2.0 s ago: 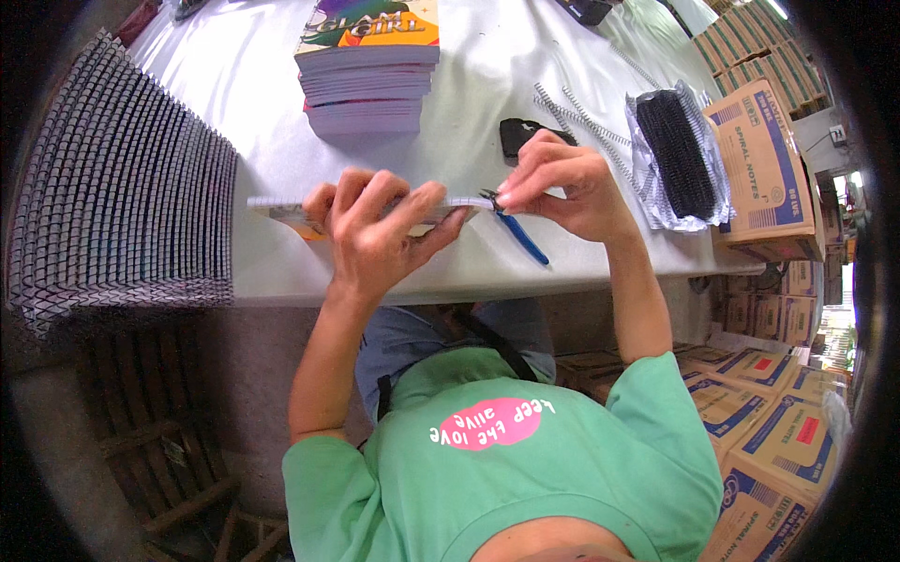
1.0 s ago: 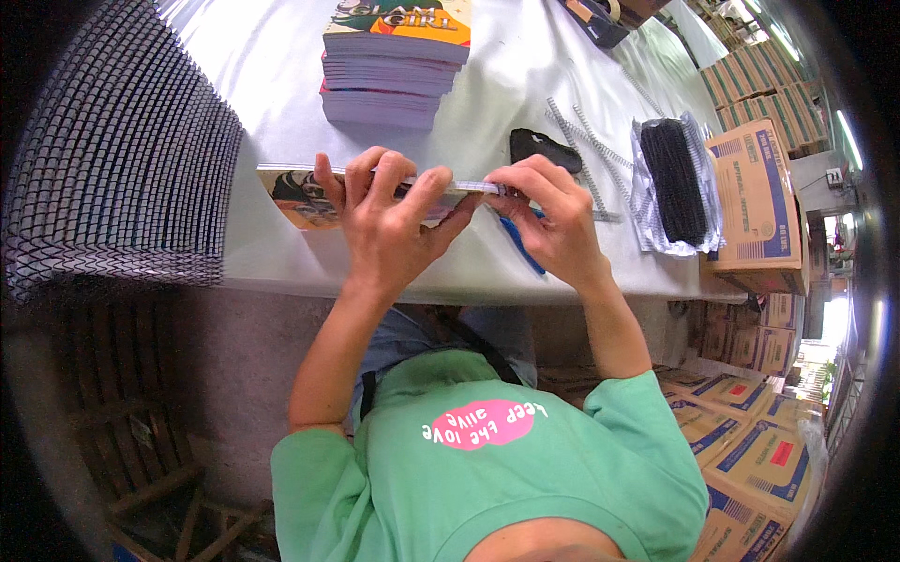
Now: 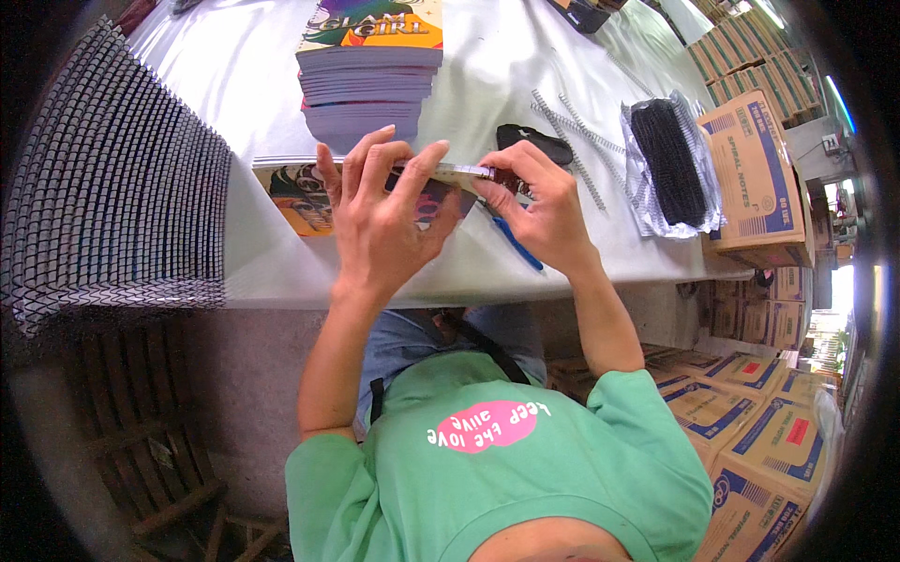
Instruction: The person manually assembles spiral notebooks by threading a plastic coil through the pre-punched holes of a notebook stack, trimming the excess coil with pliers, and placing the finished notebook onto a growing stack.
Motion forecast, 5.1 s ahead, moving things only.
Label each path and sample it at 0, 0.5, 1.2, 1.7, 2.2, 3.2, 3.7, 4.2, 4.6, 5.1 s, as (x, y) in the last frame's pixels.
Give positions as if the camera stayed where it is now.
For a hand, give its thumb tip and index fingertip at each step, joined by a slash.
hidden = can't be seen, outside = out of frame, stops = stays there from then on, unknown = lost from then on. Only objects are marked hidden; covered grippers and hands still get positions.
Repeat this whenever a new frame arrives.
Glam Girl notebook: (368, 194) (369, 192) (365, 215) (363, 207) (363, 204) (382, 221) (367, 223) (372, 219) (364, 225) (367, 244)
black spiral coil: (517, 180) (514, 183) (517, 211) (507, 208) (498, 207) (520, 230) (519, 226) (512, 211) (532, 215) (521, 249)
black rubber pad: (534, 143) (534, 143) (547, 109) (474, 176) (548, 172) (582, 109) (487, 163) (512, 155) (524, 184) (512, 169)
left hand: (456, 195)/(443, 153) (473, 182)/(449, 167) (453, 216)/(405, 203) (457, 217)/(402, 205) (451, 222)/(387, 149) (441, 226)/(424, 194) (439, 225)/(417, 201) (439, 210)/(415, 197) (434, 212)/(410, 198) (436, 230)/(409, 215)
right hand: (481, 193)/(485, 167) (485, 192)/(487, 173) (545, 144)/(519, 121) (498, 192)/(476, 182) (493, 175)/(470, 157) (580, 166)/(582, 131) (483, 228)/(478, 166) (489, 225)/(473, 166) (484, 224)/(466, 162) (502, 215)/(482, 177)

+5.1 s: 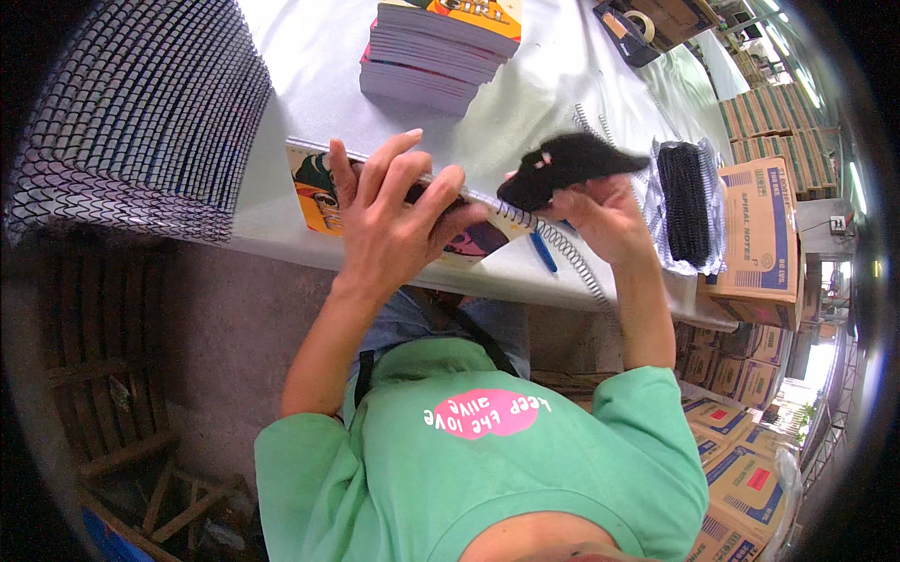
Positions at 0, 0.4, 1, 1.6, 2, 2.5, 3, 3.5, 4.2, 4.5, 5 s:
Glam Girl notebook: (405, 204) (406, 199) (406, 195) (407, 183) (404, 185) (402, 184) (400, 185) (433, 198) (417, 195) (439, 201) (444, 209)
black spiral coil: (555, 242) (553, 253) (548, 244) (537, 161) (534, 165) (539, 169) (561, 179) (546, 214) (542, 250) (516, 204) (485, 195)
black rubber pad: (565, 166) (528, 221) (532, 195) (488, 128) (476, 130) (468, 130) (466, 137) (583, 153) (510, 206) (472, 125) (491, 152)
left hand: (477, 206)/(454, 185) (479, 231)/(450, 208) (482, 227)/(448, 134) (474, 184)/(433, 158) (467, 183)/(429, 160) (471, 180)/(430, 160) (466, 183)/(429, 159) (467, 207)/(413, 181) (452, 209)/(398, 169) (452, 192)/(394, 145) (440, 186)/(344, 120)
right hand: (546, 206)/(532, 167) (533, 217)/(517, 203) (509, 190)/(497, 160) (508, 173)/(513, 147) (498, 181)/(503, 151) (498, 179)/(500, 157) (477, 165)/(489, 164) (562, 177)/(562, 113) (515, 178)/(495, 157) (492, 151)/(467, 130) (464, 146)/(435, 120)

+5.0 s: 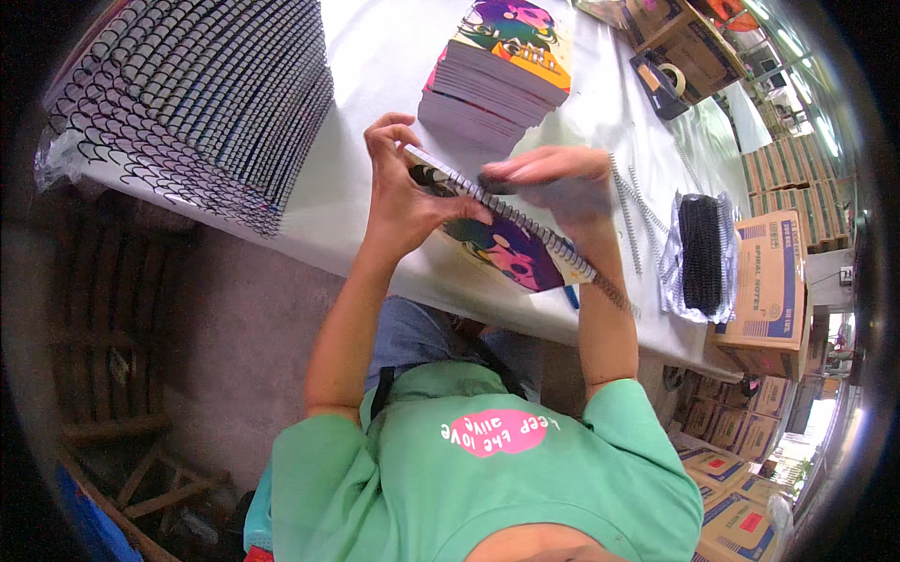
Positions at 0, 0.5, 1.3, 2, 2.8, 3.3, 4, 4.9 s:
Glam Girl notebook: (489, 236) (490, 235) (481, 160) (488, 151) hidden outside outside outside
Glam Girl notebook: (513, 39) (513, 39) (513, 39) (513, 39) (513, 39) (513, 39) (517, 43) (472, 200)
black spiral coil: (527, 228) (512, 225) (507, 137) (521, 132) (304, 17) outside outside hidden
black rubber pad: (541, 190) (435, 169) (581, 180) stops
blue-handled pliers: (572, 292) (572, 292) (590, 255) (502, 241) (575, 264) stops
left hand: (488, 215)/(408, 141) (478, 220)/(410, 142) (453, 179)/(440, 141) (449, 171)/(406, 123) unknown
right hand: (513, 181)/(492, 154) (478, 175)/(450, 150) (559, 273)/(579, 229) (510, 268)/(493, 215) unknown

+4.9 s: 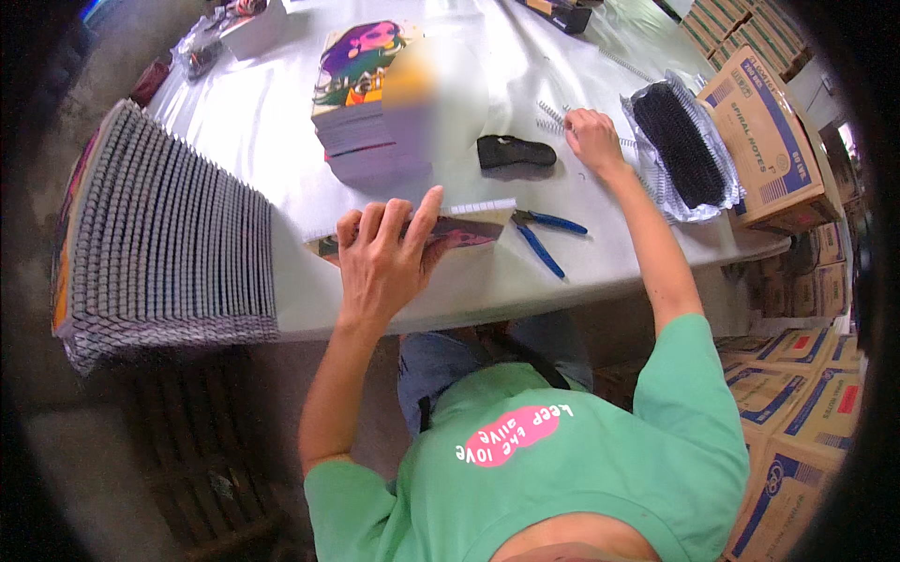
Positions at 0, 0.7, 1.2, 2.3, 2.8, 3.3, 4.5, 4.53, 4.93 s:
Glam Girl notebook: (411, 232) (403, 238) (399, 243) (400, 248) (400, 249) (397, 241) (392, 248) (395, 247) (404, 247)
black spiral coil: (584, 132) (564, 188) (548, 197) (534, 201) (530, 200) (523, 195) (532, 245) (536, 245) (522, 225)
black rubber pad: (515, 152) (515, 152) (515, 152) (515, 152) (515, 152) (515, 152) (495, 182) (521, 182) (468, 181)
left hand: (427, 227)/(437, 189) (438, 227)/(432, 186) (447, 223)/(441, 196) (484, 222)/(444, 220) (484, 222)/(444, 221) (468, 218)/(442, 187) (483, 244)/(423, 205) (484, 244)/(418, 200) (446, 245)/(381, 227)
right hand: (570, 138)/(566, 121) (565, 195)/(530, 138) (533, 196)/(508, 161) (502, 181)/(491, 197) (502, 218)/(499, 208) (495, 205)/(490, 182) (486, 209)/(467, 205) (493, 214)/(471, 210) (481, 202)/(453, 194)

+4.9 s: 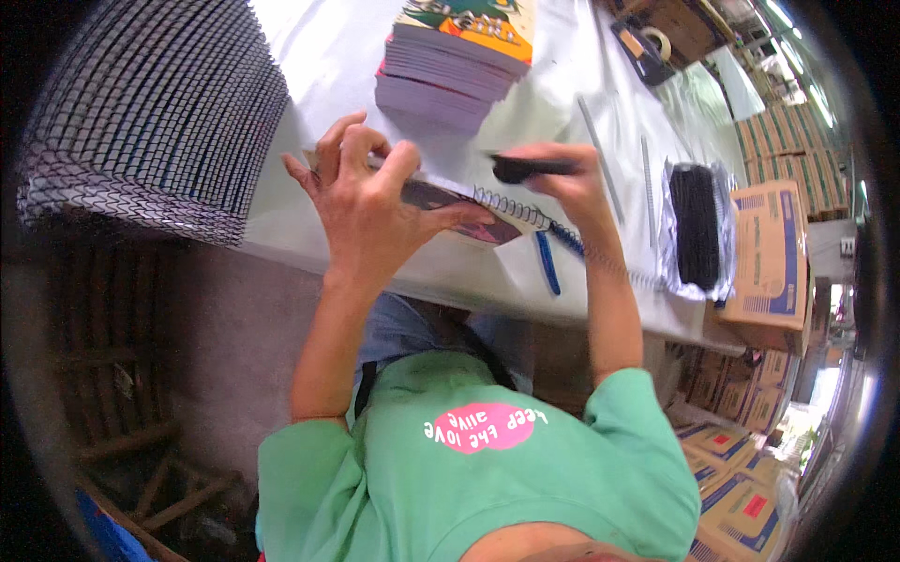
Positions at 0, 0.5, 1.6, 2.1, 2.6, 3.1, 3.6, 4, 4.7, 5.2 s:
Glam Girl notebook: (425, 201) (431, 205) (443, 206) (446, 207) (442, 155) (458, 153) (433, 156) (482, 135) hidden hidden
black spiral coil: (560, 233) (551, 218) (477, 187) (461, 186) (450, 126) (464, 129) (441, 95) (489, 34) outside (142, 32)
black rubber pad: (534, 167) (569, 175) (465, 109) (542, 100) (586, 167) stops
blue-handled pliers: (554, 250) (554, 250) (554, 250) (554, 250) (544, 246) (483, 241) (528, 247) (559, 253) stops
left hand: (478, 218)/(421, 170) (467, 211)/(416, 167) (441, 184)/(348, 115) (391, 154)/(346, 139) (407, 174)/(386, 138) (424, 188)/(418, 147) (340, 151)/(309, 117) (151, 198)/(136, 129) unknown
right hand: (528, 192)/(508, 171) (512, 177)/(492, 163) (441, 140)/(408, 112) (559, 130)/(546, 103) (536, 260)/(555, 228) (460, 270)/(459, 210) (518, 261)/(529, 221) (579, 141)/(597, 85) unknown

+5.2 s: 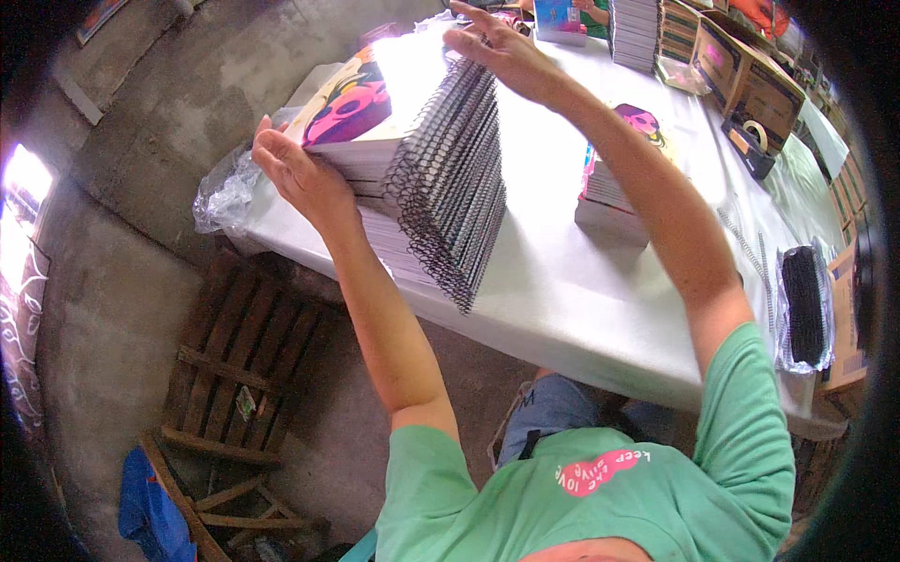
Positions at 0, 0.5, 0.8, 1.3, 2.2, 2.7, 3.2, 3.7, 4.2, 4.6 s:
Glam Girl notebook: (636, 138) (636, 138) (674, 150) (670, 155) (673, 223) (627, 288) (630, 289) stops
black spiral coil: (429, 119) (412, 94) (412, 94) (412, 94) hidden hidden hidden hidden hidden hidden
black spiral coil: (768, 282) (768, 282) (768, 282) (768, 282) (768, 282) (744, 225) (754, 325) (719, 312) (707, 296) (702, 300)
black spiral coil: hidden hidden hidden hidden hidden (726, 212) (672, 250) stops
left hand: (258, 138)/(275, 120) (556, 332)/(470, 221) (625, 159)/(584, 131) (632, 152)/(613, 148) (636, 202)/(634, 180) (646, 299)/(652, 261) (649, 293)/(661, 265) (650, 305)/(665, 275) (655, 313)/(664, 284) (663, 315)/(661, 296)
right hand: (443, 35)/outside (660, 138)/(684, 138) (677, 160)/(686, 160) (685, 163)/(687, 160) (733, 219)/(738, 199) (746, 231)/(737, 204) (746, 309)/(751, 271) (708, 305)/(706, 271) (700, 303)/(698, 285) (697, 311)/(693, 296)

